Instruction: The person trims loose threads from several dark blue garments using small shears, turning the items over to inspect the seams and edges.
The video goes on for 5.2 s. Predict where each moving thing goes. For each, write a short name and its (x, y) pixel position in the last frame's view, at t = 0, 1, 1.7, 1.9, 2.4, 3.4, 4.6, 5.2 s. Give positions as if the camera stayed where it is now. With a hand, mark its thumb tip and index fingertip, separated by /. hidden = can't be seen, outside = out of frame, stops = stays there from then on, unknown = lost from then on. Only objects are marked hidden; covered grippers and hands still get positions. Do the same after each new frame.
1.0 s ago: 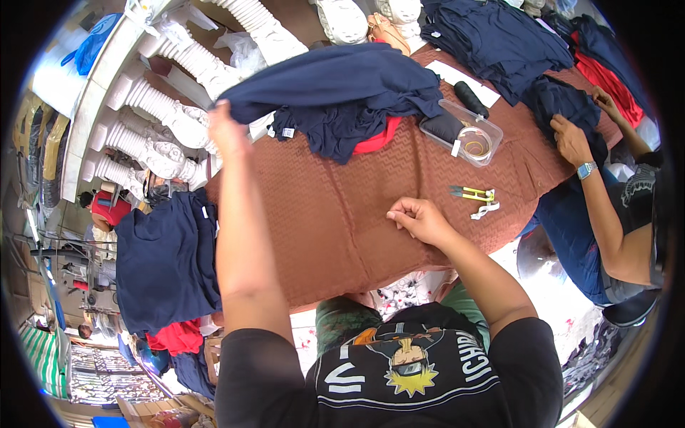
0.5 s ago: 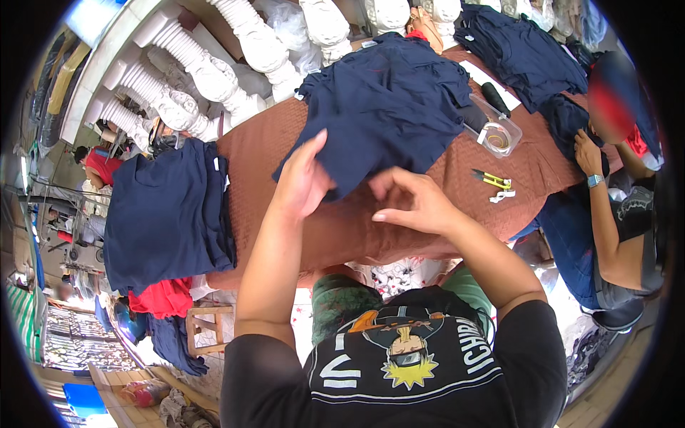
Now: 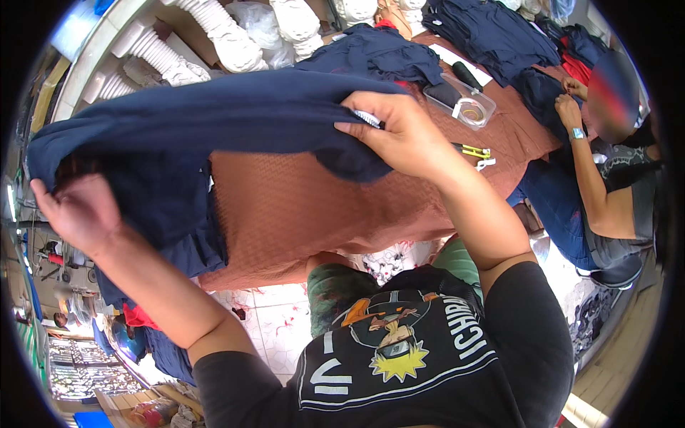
dark blue T-shirt: (219, 116) (348, 177) (344, 189) (324, 184) (316, 194) (315, 200) stops
small yellow-handled thread shears: (470, 151) (465, 148) (479, 149) (455, 161) (410, 191) (395, 207) (390, 206) (386, 205)
left hand: (35, 182)/(48, 137) (410, 224)/(409, 205) (435, 207)/(435, 198) (338, 190)/(337, 184) (381, 217)/(382, 202) (375, 197)/(375, 197) (365, 217)/(362, 206) (356, 197)/(357, 195)
right hand: (341, 129)/(337, 117) (464, 149)/(467, 137) (474, 138)/(475, 133) (447, 153)/(451, 146) (399, 198)/(401, 179) (388, 212)/(386, 201) (381, 209)/(379, 203) (378, 209)/(377, 200)

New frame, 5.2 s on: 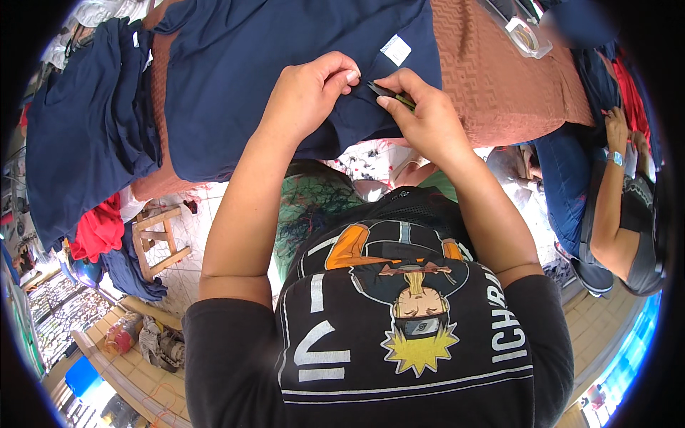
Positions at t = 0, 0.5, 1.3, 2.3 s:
small yellow-handled thread shears: (393, 95) (404, 88) (392, 89) (407, 95)
left hand: (351, 74)/(353, 72) (289, 80)/(292, 119) (343, 77)/(343, 72) (252, 64)/(275, 78)
right hand: (382, 98)/(382, 86) (398, 91)/(399, 79) (379, 92)/(377, 81) (400, 102)/(402, 81)

